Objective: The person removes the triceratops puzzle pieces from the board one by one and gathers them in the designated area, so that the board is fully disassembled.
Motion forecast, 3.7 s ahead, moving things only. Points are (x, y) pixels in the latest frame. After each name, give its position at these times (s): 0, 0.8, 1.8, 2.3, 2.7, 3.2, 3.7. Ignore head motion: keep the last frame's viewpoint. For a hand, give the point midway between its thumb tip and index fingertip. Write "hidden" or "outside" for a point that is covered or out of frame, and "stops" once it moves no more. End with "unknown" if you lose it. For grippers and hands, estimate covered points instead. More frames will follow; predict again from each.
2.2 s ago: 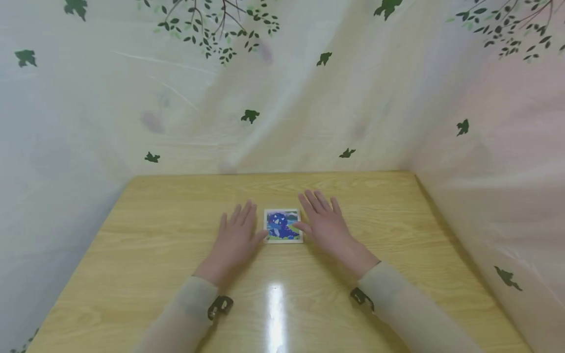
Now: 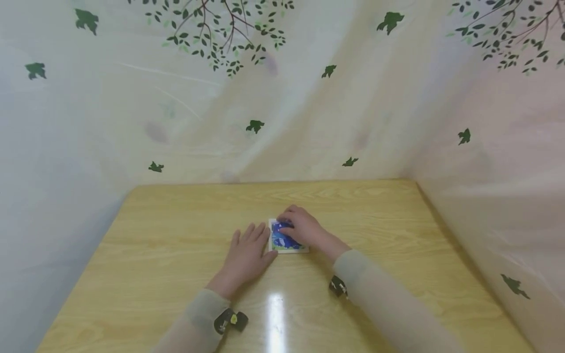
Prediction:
blue and white corner puzzle piece: (278, 226) (279, 226) (278, 226) (278, 226) (278, 225) (279, 221) (286, 214)
right hand: (279, 224) (280, 225) (278, 227) (278, 226) (279, 224) (282, 218) (289, 209)

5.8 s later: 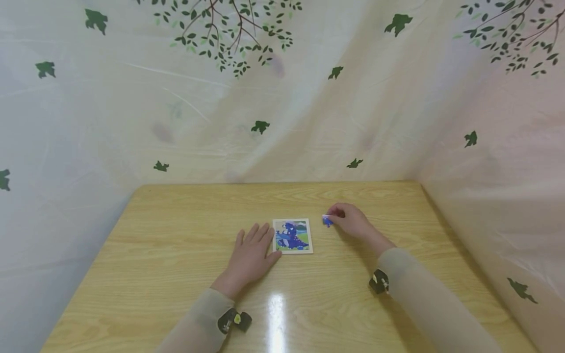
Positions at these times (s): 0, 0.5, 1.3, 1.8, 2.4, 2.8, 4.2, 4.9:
right hand: (328, 216) (328, 216) (328, 216) (327, 210) (299, 216) (290, 217) (284, 229) (285, 229)

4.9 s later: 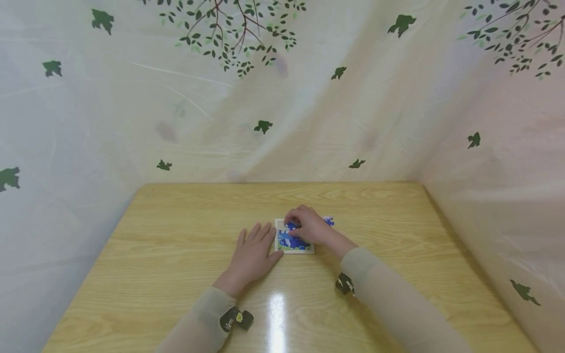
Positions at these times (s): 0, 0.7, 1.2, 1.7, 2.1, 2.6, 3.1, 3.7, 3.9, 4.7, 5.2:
dark blue edge puzzle piece: (292, 227) (293, 228) (294, 226) (293, 226) (293, 225) (294, 225) (311, 214) (336, 214) (341, 216) stops
right hand: (287, 228) (287, 230) (292, 227) (293, 226) (292, 226) (293, 224) (311, 210) (336, 209) (340, 212) stops

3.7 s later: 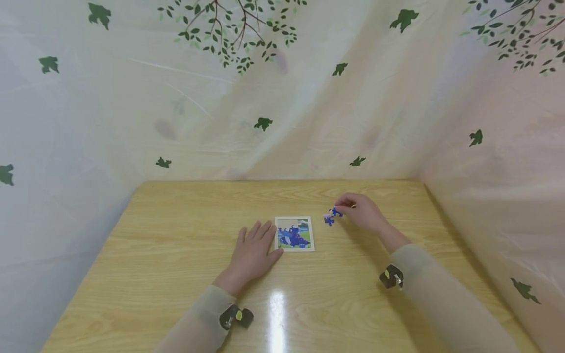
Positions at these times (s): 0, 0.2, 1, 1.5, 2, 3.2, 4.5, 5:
right hand: (336, 207) (341, 210) (341, 213) (340, 213) (340, 214) (320, 209) (299, 227) (299, 227)

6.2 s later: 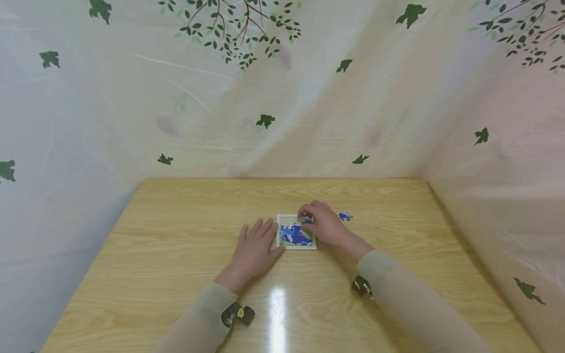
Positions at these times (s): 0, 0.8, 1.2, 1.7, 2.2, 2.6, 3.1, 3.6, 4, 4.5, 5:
green and light blue corner puzzle piece: (306, 221) (311, 218) (323, 206) (353, 203) (358, 213) stops
right hand: (300, 223) (308, 217) (321, 204) (353, 199) (360, 209) (359, 211) (358, 212) (358, 212) (358, 209) (338, 208) (307, 215)

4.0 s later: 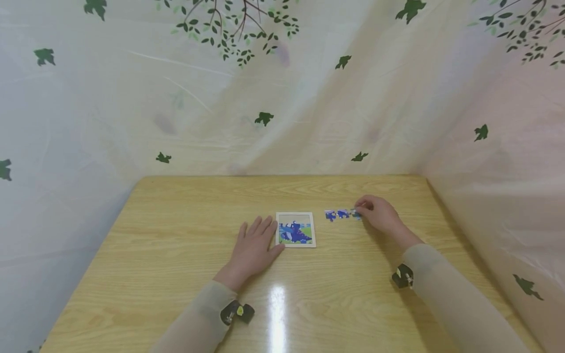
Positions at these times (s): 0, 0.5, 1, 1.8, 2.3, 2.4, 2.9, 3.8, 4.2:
right hand: (357, 207) (337, 206) (307, 213) (286, 224) (286, 228) (286, 228) (286, 228) (288, 227) (288, 224)

